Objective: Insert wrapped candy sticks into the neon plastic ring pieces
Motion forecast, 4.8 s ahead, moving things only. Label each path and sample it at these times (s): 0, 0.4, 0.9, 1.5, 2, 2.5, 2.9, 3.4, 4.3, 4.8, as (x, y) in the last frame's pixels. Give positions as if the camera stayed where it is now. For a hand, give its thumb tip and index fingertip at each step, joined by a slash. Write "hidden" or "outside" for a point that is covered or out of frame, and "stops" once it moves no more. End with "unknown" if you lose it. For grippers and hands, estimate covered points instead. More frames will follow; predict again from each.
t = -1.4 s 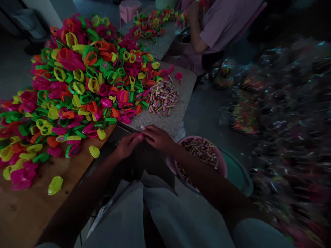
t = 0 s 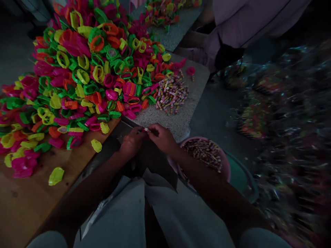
pink plastic ring piece: (143, 130) (145, 129) (142, 129) (145, 129) (145, 129) (147, 128) (147, 128) hidden hidden (188, 54)
orange plastic ring piece: hidden hidden hidden hidden hidden hidden hidden hidden (152, 103) (143, 127)
wrapped candy stick: hidden hidden hidden hidden hidden hidden hidden hidden (165, 109) (157, 124)
left hand: (141, 136)/(147, 135) (142, 129)/(144, 129) (141, 129)/(143, 131) (144, 130)/(142, 133) (144, 130)/(142, 133) (146, 130)/(143, 133) (143, 127)/(139, 129) (142, 103)/(147, 100) (146, 105)/(147, 106) (142, 126)/(143, 127)

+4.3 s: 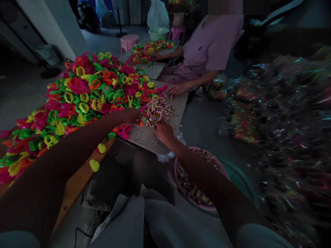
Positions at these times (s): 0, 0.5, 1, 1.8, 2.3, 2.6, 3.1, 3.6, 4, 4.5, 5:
orange plastic ring piece: (141, 123) (134, 144) (131, 145) (136, 145) (137, 146) (137, 146) (136, 147) (136, 147) (135, 146) (151, 119) (164, 98)
wrapped candy stick: (155, 126) (147, 140) (145, 141) (140, 140) hidden hidden hidden hidden hidden hidden hidden
left hand: (136, 124)/(137, 125) (134, 143)/(135, 143) (129, 147)/(131, 145) (134, 141)/(138, 145) (135, 145)/(139, 150) (135, 145)/(139, 150) (135, 144)/(139, 150) (135, 145)/(139, 151) (132, 144)/(134, 148) (129, 138)/(123, 136) (125, 144)/(124, 145)
right hand: (154, 127)/(155, 127) (144, 142)/(146, 142) (143, 143)/(142, 141) (138, 142)/(139, 142) (142, 142)/(140, 142) (142, 143)/(139, 143) (140, 144)/(139, 144) (141, 145)/(141, 146) (140, 145)/(141, 147) unknown

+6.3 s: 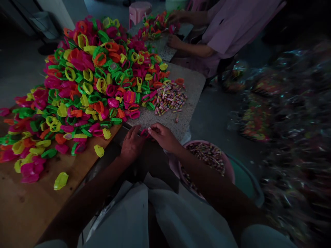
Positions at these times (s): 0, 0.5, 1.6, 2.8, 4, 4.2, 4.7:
pink plastic ring piece: (144, 133) (144, 135) (144, 135) (147, 128) (183, 75) stops
pink plastic ring piece: (134, 114) (134, 114) (134, 114) (134, 114) (135, 111) (138, 111) (144, 126)
wrapped candy stick: (177, 118) (177, 118) (177, 118) (177, 118) (177, 118) (172, 119) (160, 126)
left hand: (144, 139)/(146, 135) (143, 142)/(145, 137) (140, 143)/(145, 140) (142, 138)/(144, 132) (135, 117)/(137, 111) (139, 114)/(138, 108) (146, 130)/(143, 121)
right hand: (148, 130)/(148, 130) (148, 132)/(148, 131) (146, 135)/(146, 136) (152, 127)/(150, 126) (180, 111)/(176, 109) (175, 122)/(170, 120) (158, 128)/(158, 127)

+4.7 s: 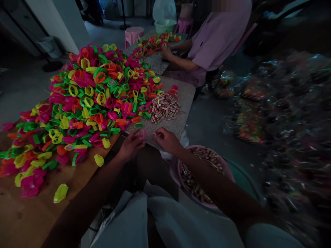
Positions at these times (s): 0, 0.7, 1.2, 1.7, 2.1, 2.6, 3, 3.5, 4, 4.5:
pink plastic ring piece: (142, 134) (141, 140) (137, 138) (137, 142) (137, 143) (139, 141) (140, 140) (139, 144) (143, 139) (144, 136)
wrapped candy stick: (156, 134) (147, 134) hidden hidden hidden hidden hidden hidden hidden hidden
left hand: (143, 138)/(141, 130) (139, 137)/(141, 140) (138, 140)/(137, 141) (138, 141)/(140, 146) (138, 141)/(141, 148) (142, 141)/(142, 150) (142, 140)/(142, 150) (138, 145)/(137, 152) (144, 138)/(137, 146) (145, 138)/(138, 145)
right hand: (155, 135)/(155, 134) (147, 136)/(147, 136) (150, 137)/(150, 137) (145, 139)/(143, 138) (144, 138)/(142, 138) (145, 137)/(143, 138) (147, 138)/(144, 139) (145, 141)/(142, 140) (149, 138)/(144, 136) (148, 139)/(147, 138)

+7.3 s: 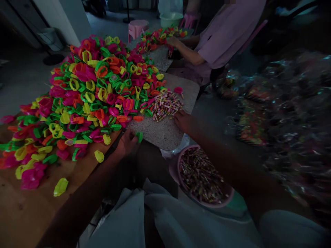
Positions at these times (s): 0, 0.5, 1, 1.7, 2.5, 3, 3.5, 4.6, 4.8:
wrapped candy stick: hidden (169, 124) (154, 130) (150, 132) (143, 138) hidden hidden hidden hidden
left hand: (138, 136)/(134, 136) (140, 145)/(137, 142) (142, 144)/(139, 138) (142, 144)/(143, 141) (140, 140)/(142, 139) (140, 139)/(140, 141) (140, 139)/(139, 141) (142, 140)/(139, 138) (141, 140)/(141, 139)
right hand: (175, 119)/(175, 118) (170, 124)/(170, 125) (157, 131)/(155, 130) (149, 133)/(148, 133) (144, 138)/(145, 137) stops

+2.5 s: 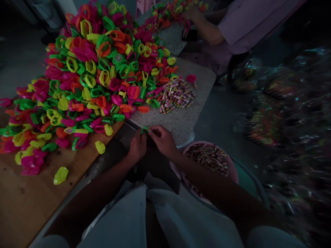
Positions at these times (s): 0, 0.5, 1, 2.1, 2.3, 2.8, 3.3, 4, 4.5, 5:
green plastic ring piece: (144, 130) (145, 130) (145, 131) (144, 131) (144, 130) (143, 132) (183, 86) (194, 77) stops
wrapped candy stick: (148, 131) hidden hidden hidden hidden hidden hidden (198, 84) stops
orange plastic ring piece: (144, 108) (144, 108) (144, 108) (144, 108) (144, 108) (144, 108) (144, 108) (145, 121) (140, 133) (140, 130)
left hand: (144, 133)/(146, 132) (143, 132)/(144, 133) (144, 132)/(142, 134) (145, 133)/(143, 131) (145, 132)/(144, 131) (145, 131)/(145, 131) (141, 118)/(142, 111) (146, 123)/(148, 121) (142, 137)/(141, 132) (141, 132)/(141, 130)
right hand: (149, 131)/(150, 130) (150, 128)/(149, 129) (151, 130)/(149, 130) (151, 130)/(149, 131) (151, 130)/(149, 131) (149, 131)/(150, 133) (187, 95)/(185, 96) (170, 108)/(167, 108) (142, 132)/(140, 130) (163, 108)/(162, 110)

